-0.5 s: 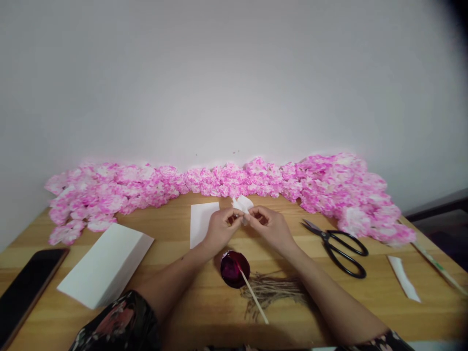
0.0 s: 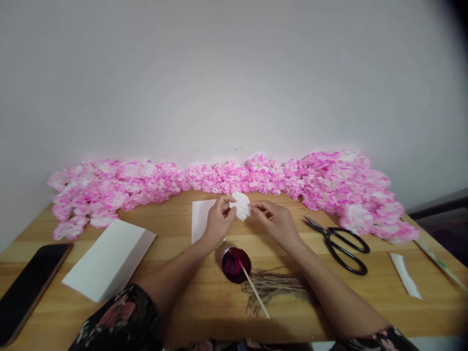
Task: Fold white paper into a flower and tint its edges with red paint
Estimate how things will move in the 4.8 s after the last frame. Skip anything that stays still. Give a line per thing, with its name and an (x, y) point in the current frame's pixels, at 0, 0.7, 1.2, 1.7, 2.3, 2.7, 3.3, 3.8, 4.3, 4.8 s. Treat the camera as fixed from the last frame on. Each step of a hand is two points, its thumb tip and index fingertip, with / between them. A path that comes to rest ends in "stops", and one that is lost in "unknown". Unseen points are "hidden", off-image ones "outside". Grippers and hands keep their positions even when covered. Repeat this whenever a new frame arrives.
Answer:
left hand: (236, 209)/(234, 204) (238, 213)/(236, 211) (241, 214)/(240, 210) (241, 216)/(240, 213) (236, 215)/(244, 216) (235, 215)/(244, 215) (241, 215)/(245, 216) (241, 213)/(242, 217) (240, 213)/(243, 215) (241, 212)/(245, 212)
right hand: (256, 209)/(250, 208) (257, 212)/(255, 215) (251, 211)/(246, 211) (250, 211)/(248, 209) (251, 211)/(246, 208) (251, 213)/(249, 211) (252, 212)/(246, 213) (249, 214)/(242, 213) (255, 211)/(248, 207) (285, 252)/(282, 258)

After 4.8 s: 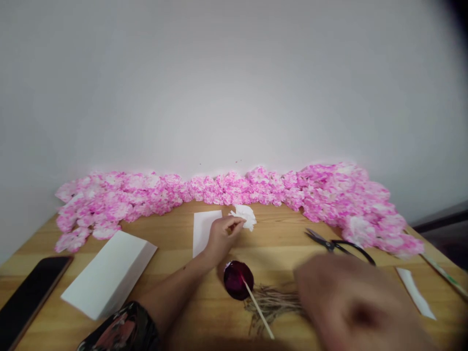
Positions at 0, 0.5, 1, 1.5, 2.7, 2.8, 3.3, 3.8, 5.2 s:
right hand: (284, 262)/(282, 269) (257, 219)/(252, 219) (254, 223)/(251, 226) (251, 226)/(244, 227) (253, 220)/(251, 224) (251, 221)/(249, 221) (249, 224)/(250, 228) (251, 222)/(248, 217) (250, 222)/(247, 224)

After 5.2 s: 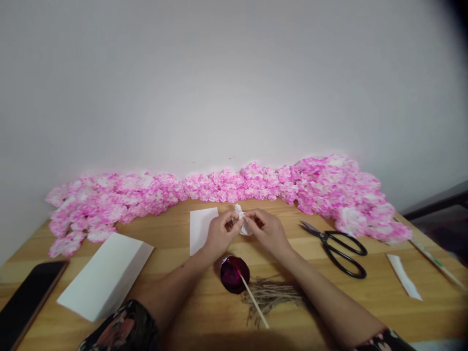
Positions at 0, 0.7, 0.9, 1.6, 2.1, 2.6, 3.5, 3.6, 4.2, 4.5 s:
white tissue paper flower: (241, 218) (241, 213) (240, 211) (243, 209) (240, 211) (238, 207) (238, 209) stops
left hand: (241, 221)/(239, 224) (234, 214)/(233, 218) (235, 215)/(235, 214) (239, 220)/(239, 218) (238, 217)/(236, 220) stops
right hand: (246, 219)/(243, 220) (251, 215)/(254, 220) (247, 219)/(248, 222) (246, 217)/(247, 217) (247, 216)/(247, 213) (245, 219)/(247, 221) (250, 214)/(250, 220) (250, 213)/(252, 223) (252, 218)/(249, 219) (255, 211)/(250, 208)

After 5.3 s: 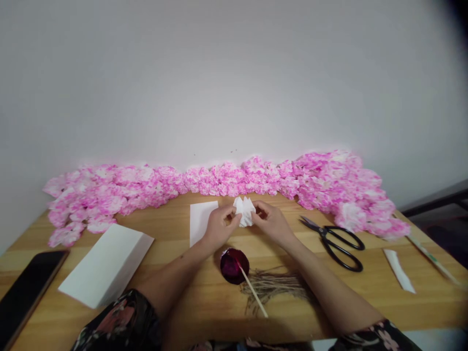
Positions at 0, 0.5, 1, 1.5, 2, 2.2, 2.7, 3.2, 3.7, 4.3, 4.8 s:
left hand: (240, 215)/(236, 222) (246, 219)/(239, 223) (236, 210)/(239, 215) (234, 207)/(234, 213) (244, 217)/(238, 201) (247, 220)/(240, 198) (245, 219)/(241, 210) (243, 218)/(241, 204) (233, 210)/(235, 200) (242, 216)/(240, 198) (236, 210)/(233, 194)
right hand: (250, 213)/(244, 210) (248, 214)/(246, 211) (249, 210)/(248, 212) (248, 213)/(246, 214) (249, 210)/(248, 206) (246, 213)/(248, 206) (249, 210)/(252, 208) (248, 211)/(251, 209) (246, 210)/(249, 210) (246, 209)/(250, 210) (250, 205)/(253, 213)

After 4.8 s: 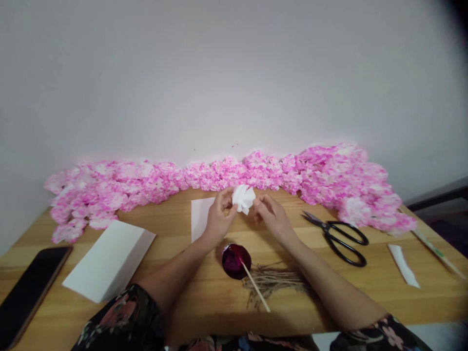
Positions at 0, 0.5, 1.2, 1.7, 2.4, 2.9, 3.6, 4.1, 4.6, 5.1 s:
white tissue paper flower: (244, 199) (245, 200) (240, 200) (238, 196) (242, 203) (239, 207) (239, 211) (245, 205) stops
left hand: (238, 206)/(234, 190) (238, 208)/(239, 192) (234, 204)/(231, 196) (231, 204)/(237, 205) (238, 207)/(238, 200) (237, 207)/(235, 196) (234, 206)/(233, 194) (231, 200)/(231, 191) (238, 209)/(234, 188) (238, 207)/(233, 188)
right hand: (252, 201)/(255, 208) (249, 206)/(248, 208) (263, 204)/(263, 214) unknown

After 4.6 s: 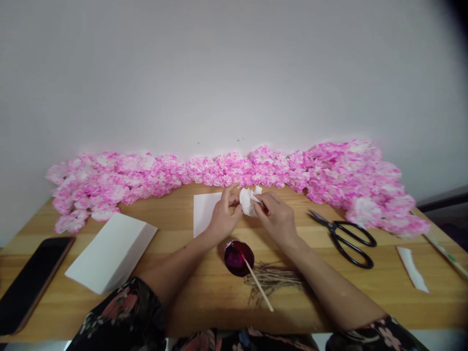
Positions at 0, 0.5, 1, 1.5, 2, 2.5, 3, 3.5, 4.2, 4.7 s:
white tissue paper flower: (249, 201) (247, 203) (251, 201) (260, 201) (248, 206) (245, 203) stops
left hand: (242, 206)/(239, 184) (242, 203)/(238, 184) (251, 212)/(243, 185) (243, 204)/(240, 184) (246, 206)/(244, 193) (235, 205)/(243, 205) (235, 205)/(246, 205) (238, 206)/(248, 205) (245, 206)/(246, 207) (243, 206)/(245, 209)
right hand: (256, 201)/(252, 200) (253, 204)/(248, 203) (256, 200)/(255, 201) (259, 195)/(259, 199) (251, 203)/(248, 200) (265, 205)/(255, 207) unknown

